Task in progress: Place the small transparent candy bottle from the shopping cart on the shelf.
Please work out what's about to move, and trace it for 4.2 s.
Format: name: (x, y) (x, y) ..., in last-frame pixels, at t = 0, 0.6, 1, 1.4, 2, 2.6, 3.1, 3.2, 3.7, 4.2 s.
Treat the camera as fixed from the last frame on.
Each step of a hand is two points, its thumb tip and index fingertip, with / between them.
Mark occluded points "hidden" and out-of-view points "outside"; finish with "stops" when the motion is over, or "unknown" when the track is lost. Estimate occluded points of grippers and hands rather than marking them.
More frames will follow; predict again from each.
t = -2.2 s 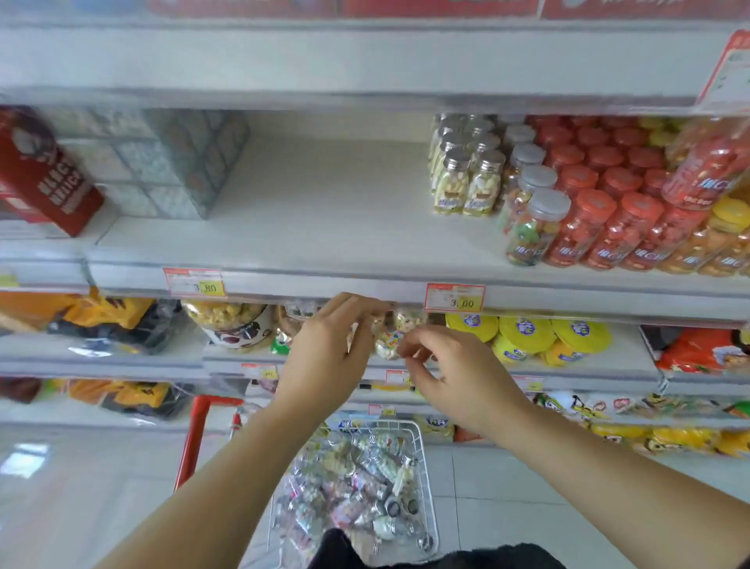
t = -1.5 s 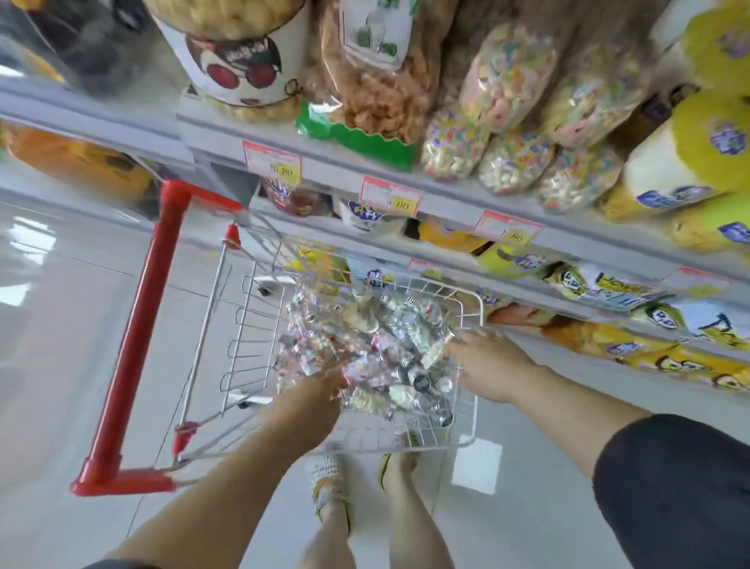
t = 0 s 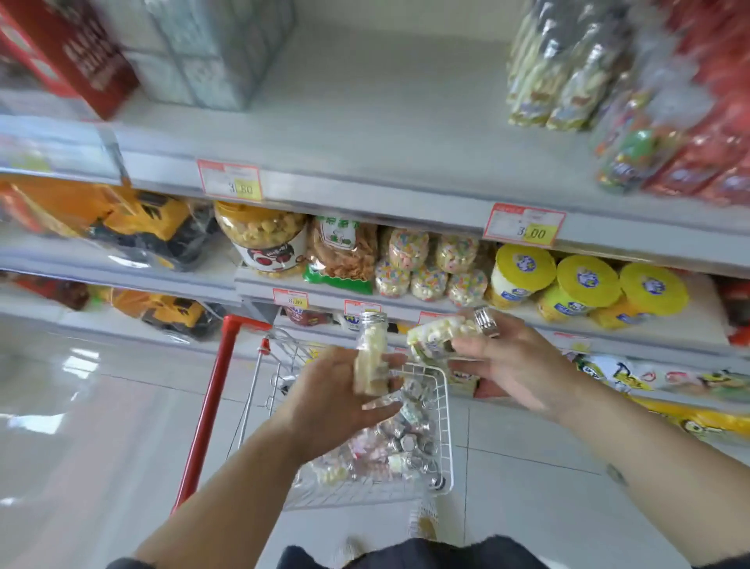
small clear candy bottle with silver cap: (371, 355) (491, 131) (509, 110) (524, 117) (531, 110) (539, 105) stops
small clear candy bottle with silver cap: (449, 334) (611, 145) (577, 120) (567, 127) (575, 115) (586, 109) (589, 96) stops
left hand: (365, 359)/(404, 363) (523, 163)/(501, 144) (516, 151)/(501, 120) (538, 147)/(521, 101) (502, 145)/(527, 135) (509, 137)/(536, 124) (484, 159)/(523, 134) (461, 199)/(491, 186) (321, 410)/(337, 396) (331, 478)/(345, 460)
right hand: (453, 360)/(446, 334) (604, 152)/(612, 131) (563, 120)/(587, 115) (549, 144)/(573, 125) (515, 179)/(523, 159) (518, 179)/(521, 167) (520, 217)/(514, 208) (504, 269)/(495, 263) (426, 421)/(423, 418) (423, 474)/(418, 463)

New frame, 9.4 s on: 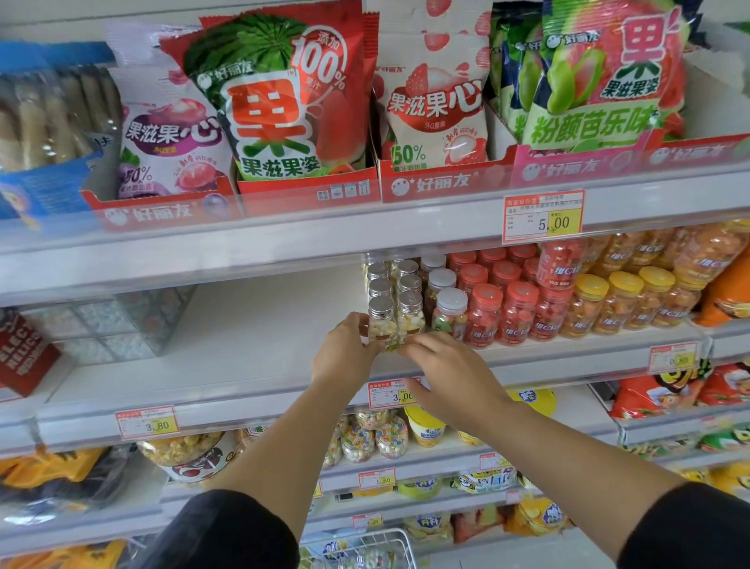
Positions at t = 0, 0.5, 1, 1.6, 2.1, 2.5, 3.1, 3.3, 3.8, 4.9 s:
left hand: (381, 340)/(370, 324) (384, 339)/(374, 325) (386, 339)/(374, 322) (383, 339)/(370, 318) (383, 339)/(370, 321) (379, 338)/(368, 322) (377, 339)/(369, 323) (379, 339)/(369, 323) (381, 339)/(371, 326) (387, 357)/(386, 340)
right hand: (409, 378)/(402, 356) (398, 315)/(399, 276) (393, 291)/(396, 262) (396, 285)/(399, 275) (402, 263)/(416, 272) (400, 266)/(409, 278) (414, 275)/(415, 288) (404, 271)/(402, 275) (400, 319)/(400, 298) (401, 386)/(401, 343)

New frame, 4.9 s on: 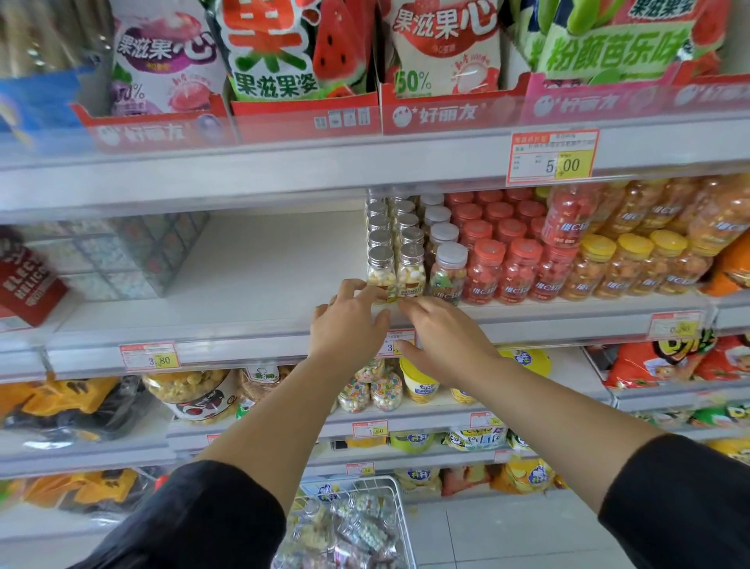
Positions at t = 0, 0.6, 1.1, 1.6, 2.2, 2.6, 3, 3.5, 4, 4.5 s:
small clear candy bottle with silver cap: hidden hidden hidden hidden hidden hidden hidden outside (218, 513) (355, 449)
small clear candy bottle with silver cap: hidden hidden hidden hidden hidden hidden hidden outside (296, 530) (397, 440)
left hand: (384, 309)/(384, 294) (332, 402)/(345, 391) outside outside/(289, 558) (313, 544)/(327, 504) (315, 559)/(330, 523) outside outside (199, 502)/(244, 488) (400, 479)/(389, 433)
right hand: (395, 338)/(399, 297) (395, 422)/(388, 408) outside outside (333, 537)/(328, 518) (330, 534)/(332, 495) outside outside (325, 544)/(325, 520) (417, 438)/(396, 414)

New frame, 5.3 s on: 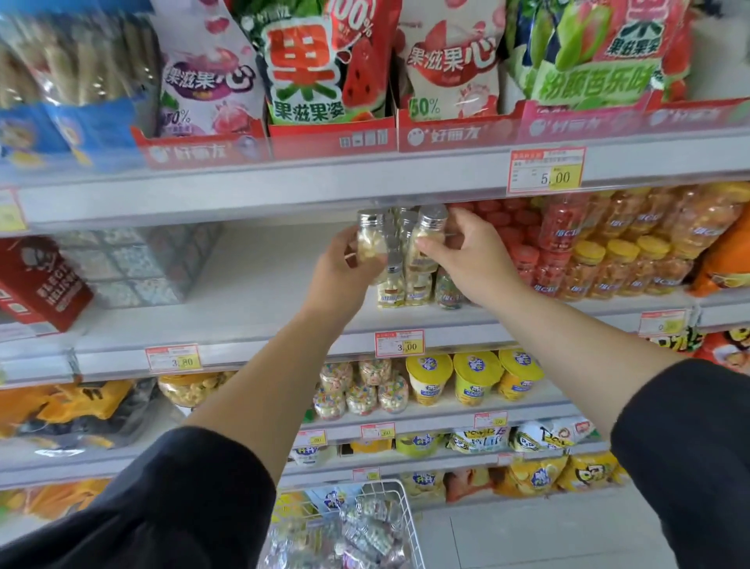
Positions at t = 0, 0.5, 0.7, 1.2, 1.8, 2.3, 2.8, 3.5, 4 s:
small clear candy bottle with silver cap: (373, 239) (385, 235) (381, 234) (380, 237) (391, 235) (389, 227) (390, 227) (390, 227) (390, 218)
small clear candy bottle with silver cap: (427, 238) (421, 234) (422, 234) (422, 235) (422, 234) (418, 225) (420, 226) (420, 226) (420, 220)
left hand: (385, 257)/(366, 233) (392, 242)/(373, 219) (401, 245)/(378, 238) (394, 257)/(377, 245) (393, 255)/(385, 230) (391, 238)/(386, 229) (393, 240)/(382, 228) (390, 247)/(372, 226) (278, 443)/(282, 424)
right hand: (416, 243)/(423, 226) (412, 231)/(424, 210) (409, 248)/(423, 231) (408, 261)/(419, 233) (408, 261)/(419, 233) (412, 241)/(419, 224) (411, 241)/(425, 226) (416, 251)/(435, 224) (366, 461)/(357, 455)

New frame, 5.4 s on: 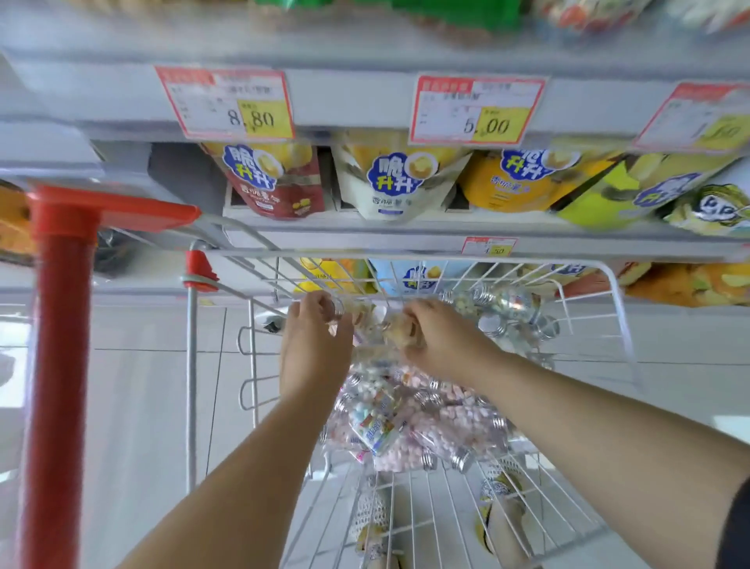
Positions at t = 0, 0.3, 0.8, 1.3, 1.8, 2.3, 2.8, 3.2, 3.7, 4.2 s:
small clear candy bottle with silver cap: (329, 312) (380, 338) hidden hidden hidden hidden hidden hidden hidden hidden
small clear candy bottle with silver cap: (402, 328) (547, 335) hidden hidden hidden hidden hidden hidden hidden hidden
left hand: (342, 315)/(332, 309) (394, 348)/(377, 302) unknown
right hand: (403, 352)/(403, 326) (515, 381)/(534, 322) unknown

